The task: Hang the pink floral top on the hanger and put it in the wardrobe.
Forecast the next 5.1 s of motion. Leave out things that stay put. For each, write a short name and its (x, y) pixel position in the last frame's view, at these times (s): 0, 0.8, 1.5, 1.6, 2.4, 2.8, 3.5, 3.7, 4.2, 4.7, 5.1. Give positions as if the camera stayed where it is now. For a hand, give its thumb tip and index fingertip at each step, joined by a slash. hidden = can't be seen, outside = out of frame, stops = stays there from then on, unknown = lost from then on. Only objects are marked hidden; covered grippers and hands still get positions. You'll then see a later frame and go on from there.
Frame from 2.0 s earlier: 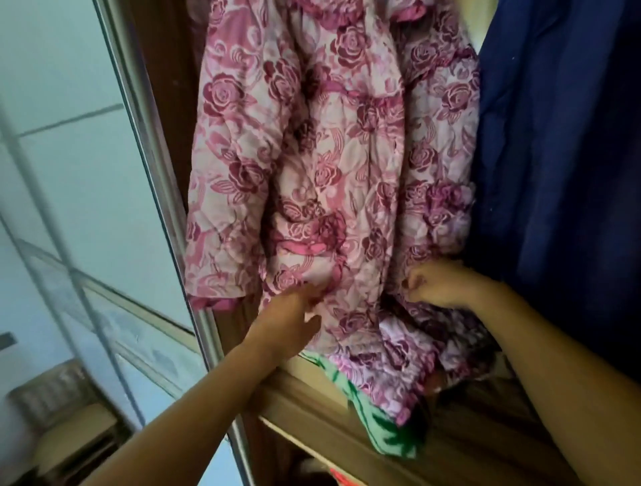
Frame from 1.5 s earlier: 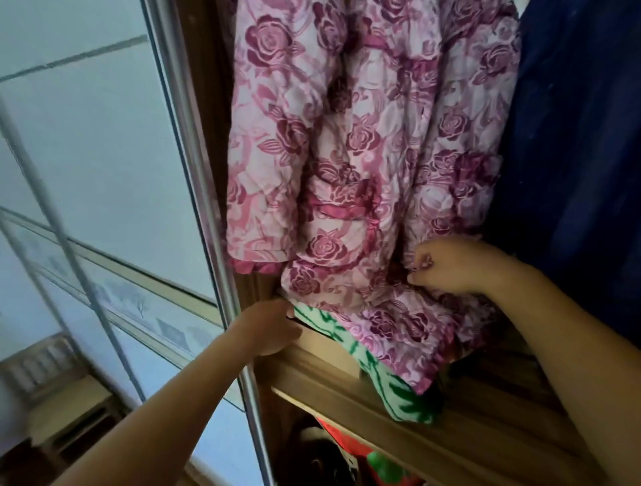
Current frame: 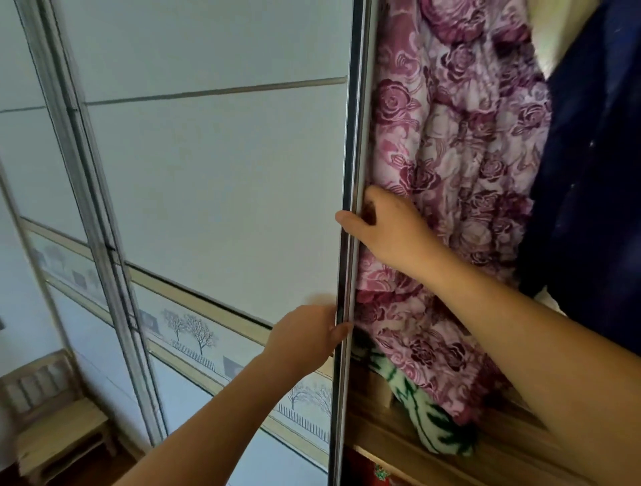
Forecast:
white sliding wardrobe door: (225, 230) (339, 278) (446, 322) (459, 324) (532, 355) (516, 410) stops
left hand: (352, 320)/(341, 321) (429, 385)/(462, 315) (555, 425)/(624, 365) (567, 429)/(639, 369) (624, 456)/outside outside/(558, 435) outside/(302, 456) (264, 478)/(258, 448) (187, 424)/(194, 408) (184, 407)/(195, 393) (175, 380)/(188, 370)
right hand: (334, 211)/(354, 216) (607, 310)/outside outside outside outside outside outside outside/(363, 466) (233, 446)/(252, 441) (225, 426)/(250, 416) (214, 399)/(236, 399)

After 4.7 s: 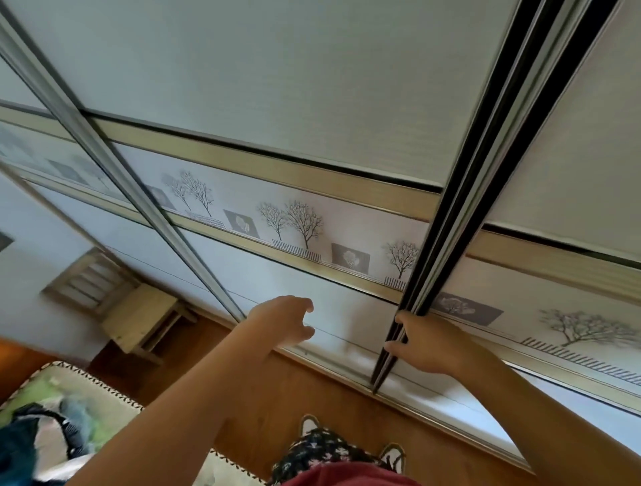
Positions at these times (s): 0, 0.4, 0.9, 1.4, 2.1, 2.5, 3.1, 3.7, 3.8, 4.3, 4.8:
white sliding wardrobe door: (285, 130) (285, 130) (285, 130) (285, 130) outside outside outside outside outside outside (32, 15)
left hand: (313, 325)/(312, 303) (277, 290)/(282, 273) (250, 249)/(262, 233) (202, 89)/(212, 21) (197, 71)/outside (145, 27)/outside outside outside outside outside outside
right hand: (382, 344)/(396, 322) (345, 310)/(364, 302) (310, 262)/(338, 249) (288, 165)/(315, 72) (308, 177)/(290, 85) outside (202, 54)/outside (142, 115)/(121, 26) (134, 113)/(112, 28) (110, 104)/(78, 26) (76, 103)/(38, 34)

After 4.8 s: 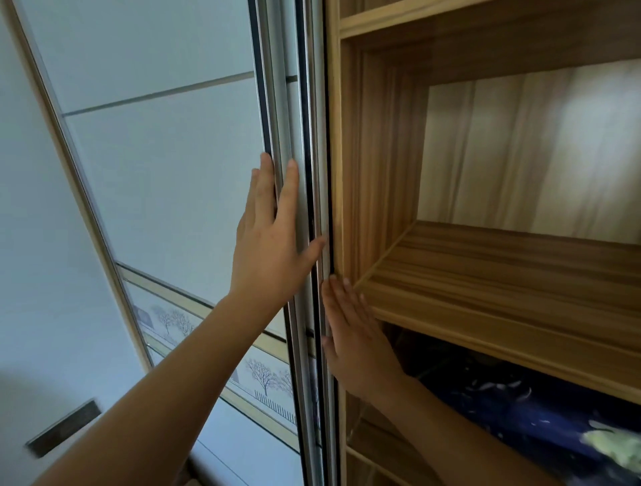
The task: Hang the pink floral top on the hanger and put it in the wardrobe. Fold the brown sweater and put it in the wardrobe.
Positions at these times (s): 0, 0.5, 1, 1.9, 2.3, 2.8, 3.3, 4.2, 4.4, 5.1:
white sliding wardrobe door: (314, 261) (321, 330) (321, 330) hidden hidden hidden hidden hidden hidden hidden
left hand: (325, 238)/(288, 164) (323, 449)/(314, 427) outside unknown
right hand: (324, 335)/(325, 281) (447, 481)/(446, 458) outside unknown

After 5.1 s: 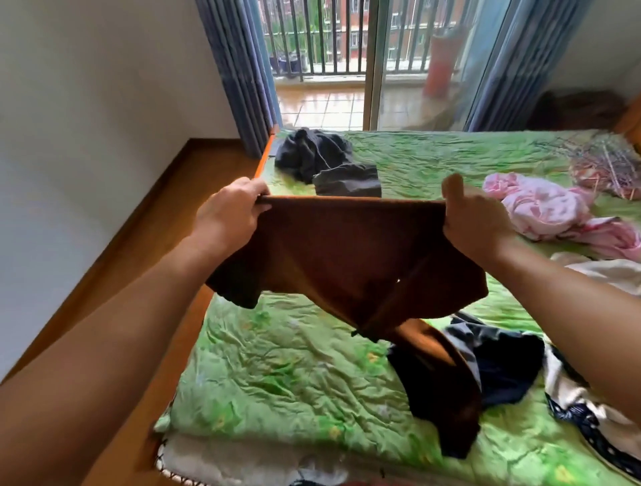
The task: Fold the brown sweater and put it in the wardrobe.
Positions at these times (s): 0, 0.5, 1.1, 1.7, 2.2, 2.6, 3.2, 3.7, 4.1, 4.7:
brown sweater with grey collar: (361, 261) (295, 287) (329, 319) (344, 270) (375, 293) (383, 296) (353, 296) (330, 285) (285, 289) (250, 279)
left hand: (268, 200)/(268, 195) (197, 233)/(208, 227) (301, 251)/(320, 240) (263, 235)/(279, 219) (277, 253)/(303, 246) (338, 224)/(347, 217) (307, 238)/(313, 217) (293, 178)/(306, 184) (147, 155)/(165, 159) (92, 181)/(106, 182)
right hand: (461, 216)/(453, 193) (393, 208)/(388, 202) (371, 243)/(356, 228) (362, 208)/(364, 194) (340, 219)/(349, 205) (347, 217)/(349, 186) (331, 198)/(331, 199) (356, 264)/(351, 244) (332, 223)/(328, 228) (394, 183)/(391, 175)

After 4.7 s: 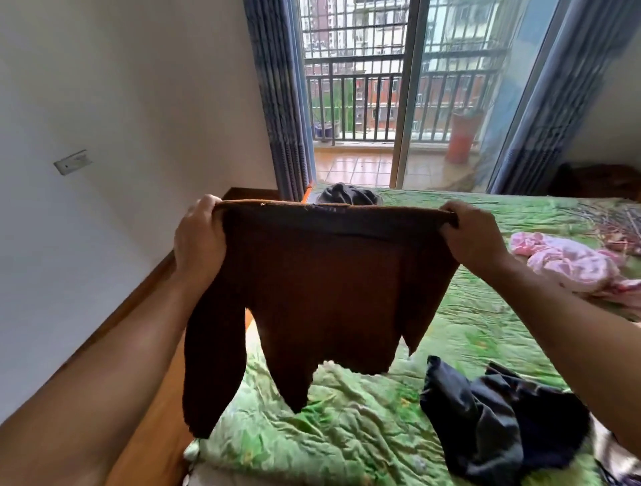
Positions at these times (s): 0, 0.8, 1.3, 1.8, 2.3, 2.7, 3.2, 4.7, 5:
brown sweater with grey collar: (325, 291) (355, 298) (342, 348) (354, 342) (351, 356) (353, 366) (355, 359) (346, 359) (346, 353)
left hand: (216, 207)/(222, 209) (207, 207)/(210, 216) (270, 277)/(273, 269) (308, 286)/(312, 270) (339, 312)/(337, 298) (338, 310)/(335, 297) (315, 417)/(313, 397) (267, 404)/(268, 394) (325, 432)/(331, 425)
right hand: (443, 224)/(440, 217) (473, 212)/(476, 224) (412, 280)/(410, 276) (398, 286)/(391, 270) (366, 314)/(371, 303) (367, 313)/(373, 301) (369, 421)/(382, 403) (295, 391)/(297, 402) (320, 402)/(320, 403)

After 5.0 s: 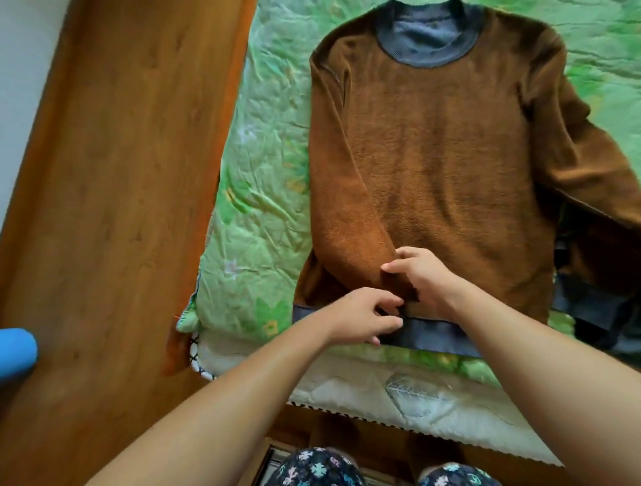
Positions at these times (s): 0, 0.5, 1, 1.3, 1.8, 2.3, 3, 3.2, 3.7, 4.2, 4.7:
brown sweater with grey collar: (436, 180) (454, 188) (433, 193) (432, 184) (424, 173) (425, 183) (433, 192) (434, 191) (433, 189) (456, 198) (466, 195)
left hand: (398, 320)/(403, 302) (359, 229)/(351, 221) (336, 141)/(337, 143) (322, 146)/(321, 142) (315, 156)/(314, 153) (309, 258)/(315, 256) (380, 287)/(367, 283) (389, 277)/(384, 274) (372, 302)/(351, 281) (540, 288)/(546, 275) (622, 225)/(620, 237)
right hand: (379, 263)/(379, 265) (435, 289)/(446, 291) (387, 123)/(394, 122) (344, 65)/(355, 63) (350, 60)/(351, 63) (411, 237)/(416, 238) (411, 293)/(406, 290) (406, 298)/(397, 290) (423, 317)/(426, 326) outside (632, 258)/(622, 255)

